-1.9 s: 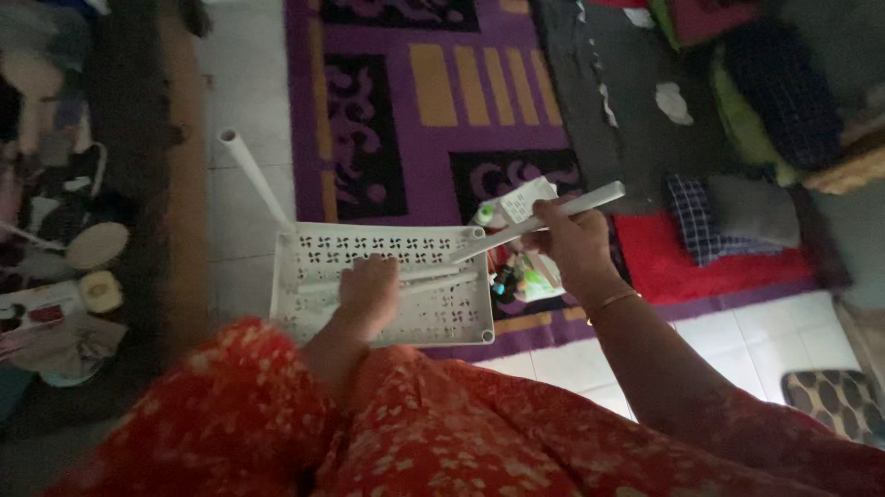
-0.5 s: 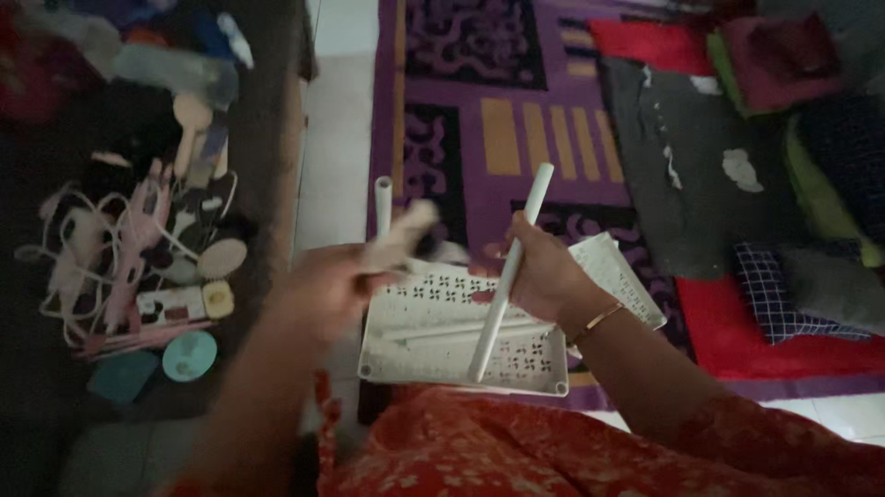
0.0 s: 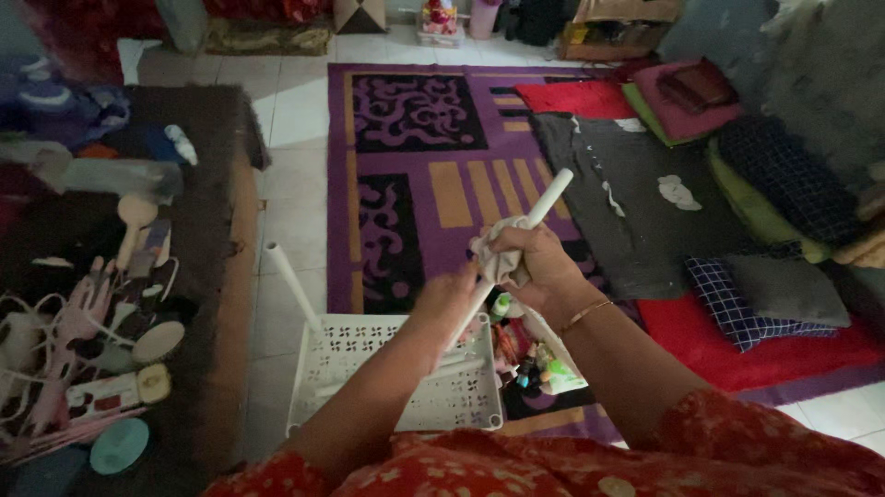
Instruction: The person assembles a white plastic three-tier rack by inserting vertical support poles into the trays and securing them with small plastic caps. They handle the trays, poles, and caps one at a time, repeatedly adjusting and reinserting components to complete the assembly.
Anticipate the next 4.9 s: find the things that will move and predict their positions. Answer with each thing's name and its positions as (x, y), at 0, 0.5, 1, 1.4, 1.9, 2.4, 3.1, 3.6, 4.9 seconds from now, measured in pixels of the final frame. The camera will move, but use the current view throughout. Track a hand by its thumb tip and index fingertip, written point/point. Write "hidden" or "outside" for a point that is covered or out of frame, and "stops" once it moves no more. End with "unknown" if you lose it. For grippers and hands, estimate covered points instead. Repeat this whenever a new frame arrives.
white plastic pole: (498, 268) (532, 256) (544, 287) (570, 285) (580, 301) (564, 307) (562, 317) (521, 334) (509, 290)
off-white wiping cloth: (501, 248) (556, 218) (569, 249) (630, 236) (663, 237) (622, 251) (617, 254) (555, 283) (439, 389)
left hand: (472, 267)/(477, 290) (528, 282)/(511, 277) (532, 280)/(537, 305) (555, 295)/(560, 323) (565, 302)/(568, 333) (561, 300)/(564, 327) (564, 306)/(574, 330) (513, 298)/(542, 330) (451, 333)/(449, 319)
right hand: (494, 243)/(498, 229) (546, 227)/(559, 196) (553, 250)/(541, 241) (604, 234)/(588, 232) (624, 232)/(616, 233) (588, 249)/(580, 251) (582, 253)/(571, 252) (528, 284)/(516, 283) (502, 282)/(510, 283)

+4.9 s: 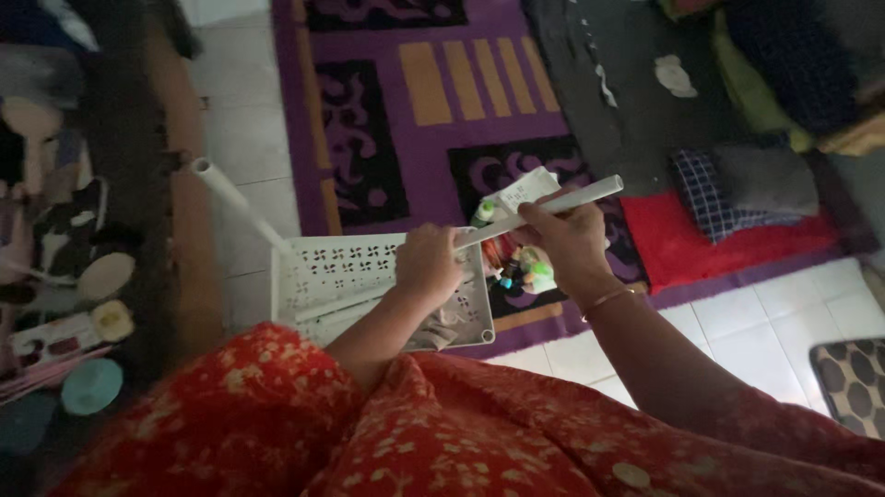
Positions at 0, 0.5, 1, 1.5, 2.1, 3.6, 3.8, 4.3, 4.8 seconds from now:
white plastic pole: (528, 218) (533, 205) (513, 196) (513, 194) (512, 182) (496, 170) stops
white plastic pole: (353, 312) (353, 312) (353, 312) (353, 312) (353, 312) (519, 299) (549, 310) (540, 289) (527, 295)
white plastic tiered rack: (380, 290) (385, 287) (387, 296) (386, 292) (386, 284) (383, 264) (390, 254) (385, 261) (379, 276)
left hand: (455, 262)/(452, 245) (449, 303)/(427, 268) (446, 286)/(425, 272) (449, 291)/(424, 270) (433, 306)/(420, 274) (442, 314)/(454, 298) (434, 312)/(453, 305) (426, 321)/(445, 315) (427, 336)/(441, 320)
right hand: (520, 209)/(528, 210) (518, 204)/(531, 200) (499, 204)/(512, 194) (494, 201)/(508, 194) (492, 204)/(512, 193) (554, 300)/(535, 292) (571, 317)/(553, 310) (526, 288)/(528, 290) (514, 306)/(519, 307)

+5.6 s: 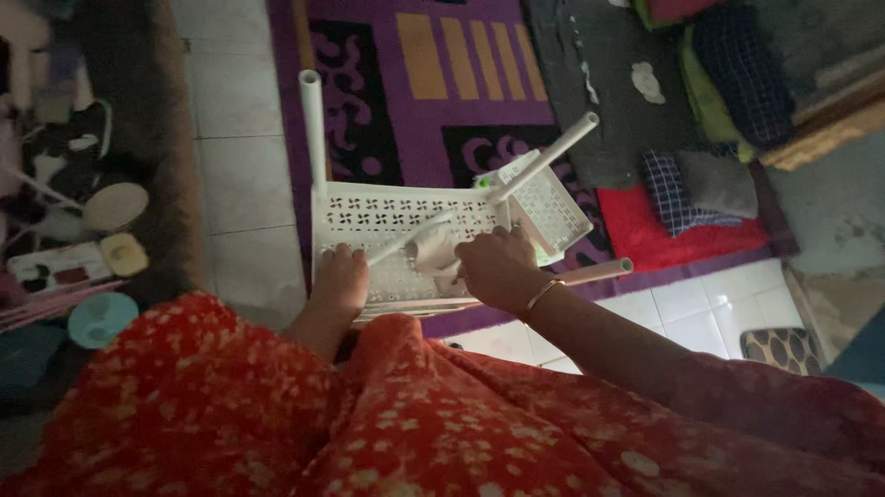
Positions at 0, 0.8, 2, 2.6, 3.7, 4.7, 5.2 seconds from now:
white plastic pole: (398, 243) (388, 237) (334, 269) (320, 261) (305, 277) (222, 279) (222, 279)
white plastic tiered rack: (411, 246) (393, 240) (397, 236) (398, 231) (404, 242) (361, 236) (361, 236)
left hand: (359, 271)/(358, 258) (318, 314)/(304, 277) (328, 319)/(315, 280) (338, 279)/(324, 260) (322, 267)/(309, 275) (418, 260)/(383, 256) (480, 314)/(455, 311)
right hand: (463, 274)/(467, 262) (377, 263)/(375, 261) (360, 308)/(342, 290) (300, 287)/(301, 285) (366, 250)/(361, 230) (520, 327)/(511, 327) (564, 286)/(562, 288)

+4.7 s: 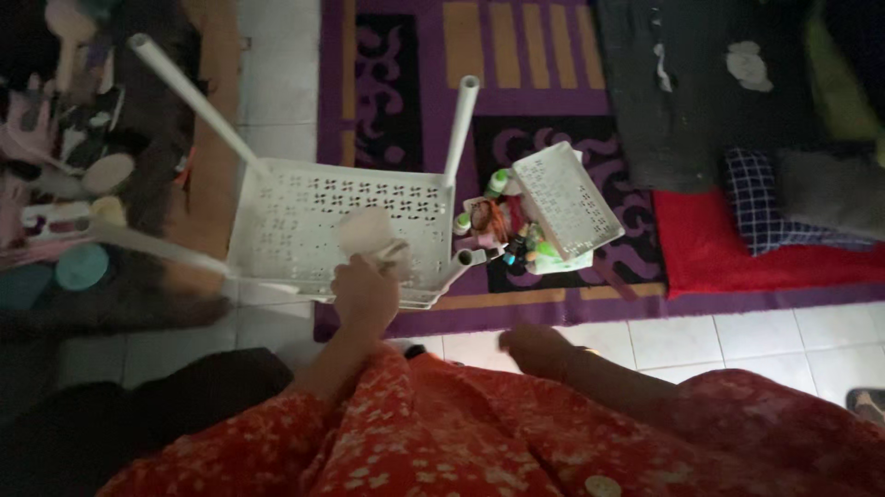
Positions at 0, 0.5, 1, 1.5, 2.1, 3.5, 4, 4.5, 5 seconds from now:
white perforated plastic tray: (566, 200) (566, 200) (566, 200) (549, 183) (579, 156) (502, 65) (315, 125) (311, 149) (323, 175)
left hand: (391, 272)/(360, 264) (470, 330)/(450, 323) (542, 254)/(539, 266) (534, 244)/(527, 247) (566, 200)/(550, 196) (426, 114)/(399, 130) outside/(24, 121) (53, 72)/(120, 117) (90, 69)/(166, 113)
right hand: (512, 350)/(504, 349) (583, 310)/(581, 312) (598, 268)/(597, 264) (599, 252)/(598, 255) (617, 199)/(613, 201) (679, 111)/(656, 112) (518, 143)/(496, 145) (501, 230)/(498, 208) (524, 169)/(507, 175)

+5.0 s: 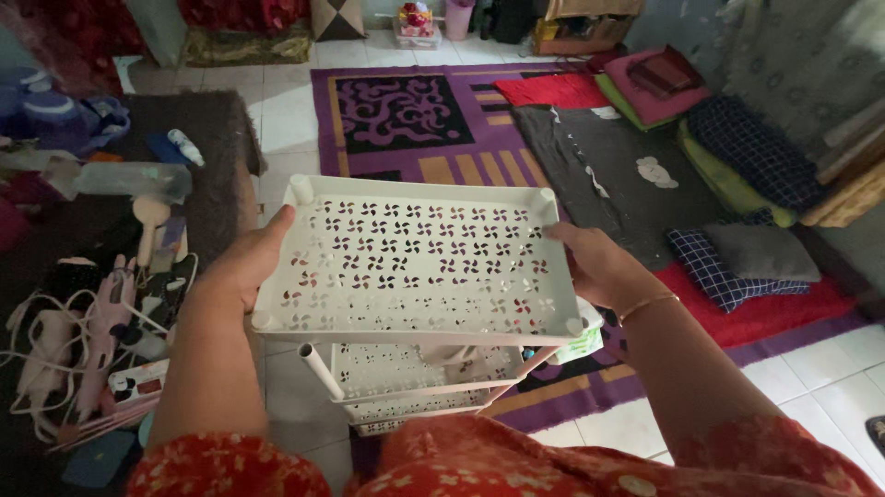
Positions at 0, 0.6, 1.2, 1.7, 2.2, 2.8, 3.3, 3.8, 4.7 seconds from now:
white perforated plastic tray: (419, 260) (433, 260) (429, 263) (428, 266) (432, 271) (429, 261) (434, 279) (437, 275) (438, 283)
left hand: (289, 211)/(306, 238) (298, 211)/(306, 244) (297, 216)/(281, 248) (301, 217)/(283, 250) (303, 217)/(287, 252) (287, 219)/(311, 250) (334, 241)/(325, 234) (341, 236)/(332, 213) (319, 223)/(347, 224)
right hand: (552, 231)/(537, 241) (550, 181)/(529, 201) (547, 184)/(538, 207) (544, 190)/(535, 210) (551, 193)/(544, 209) (441, 172)/(445, 164) (328, 228)/(318, 210) (321, 218)/(326, 206) (320, 227)/(326, 216)

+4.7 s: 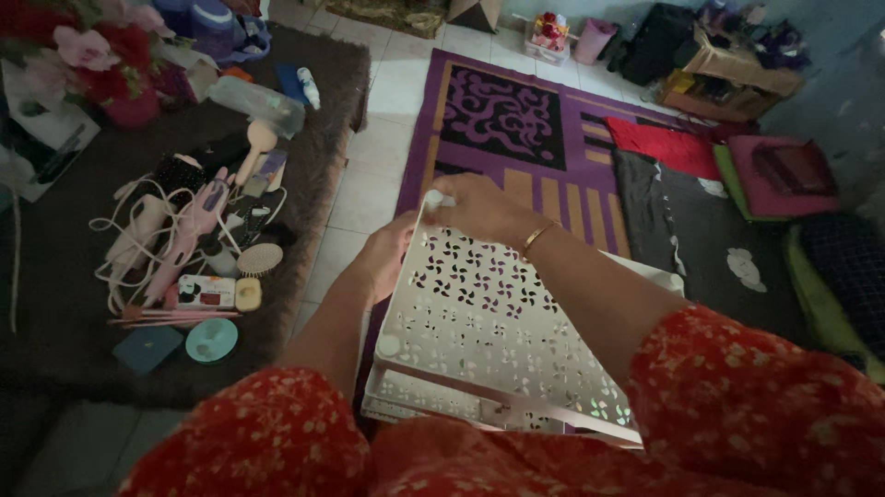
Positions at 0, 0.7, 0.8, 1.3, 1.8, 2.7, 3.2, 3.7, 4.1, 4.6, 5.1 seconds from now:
white plastic pole: (594, 421) (594, 421) (594, 421) (594, 421) (594, 421) (594, 421) (594, 421) (594, 421) (594, 421) (594, 421) (597, 400)
white perforated plastic tray: (509, 311) (512, 313) (512, 313) (511, 315) (516, 302) (531, 298) (533, 299) (536, 299) (523, 282) (523, 282) (516, 284)
left hand: (424, 214)/(444, 223) (419, 203)/(451, 214) (418, 197)/(453, 211) (435, 188)/(459, 203) (431, 190)/(442, 209) (397, 297)/(410, 311) (403, 298)/(401, 323) (399, 293)/(402, 319) (353, 241)/(378, 261) (548, 286)/(541, 306) (642, 438)/(620, 411)
right hand: (426, 219)/(432, 209) (422, 222)/(437, 210) (420, 220)/(438, 210) (417, 223)/(439, 211) (422, 220)/(438, 191) (389, 335)/(371, 287) (390, 352)/(379, 297) (408, 346)/(380, 291) (467, 312)/(456, 289) (671, 388)/(659, 362) (644, 357)/(635, 370)

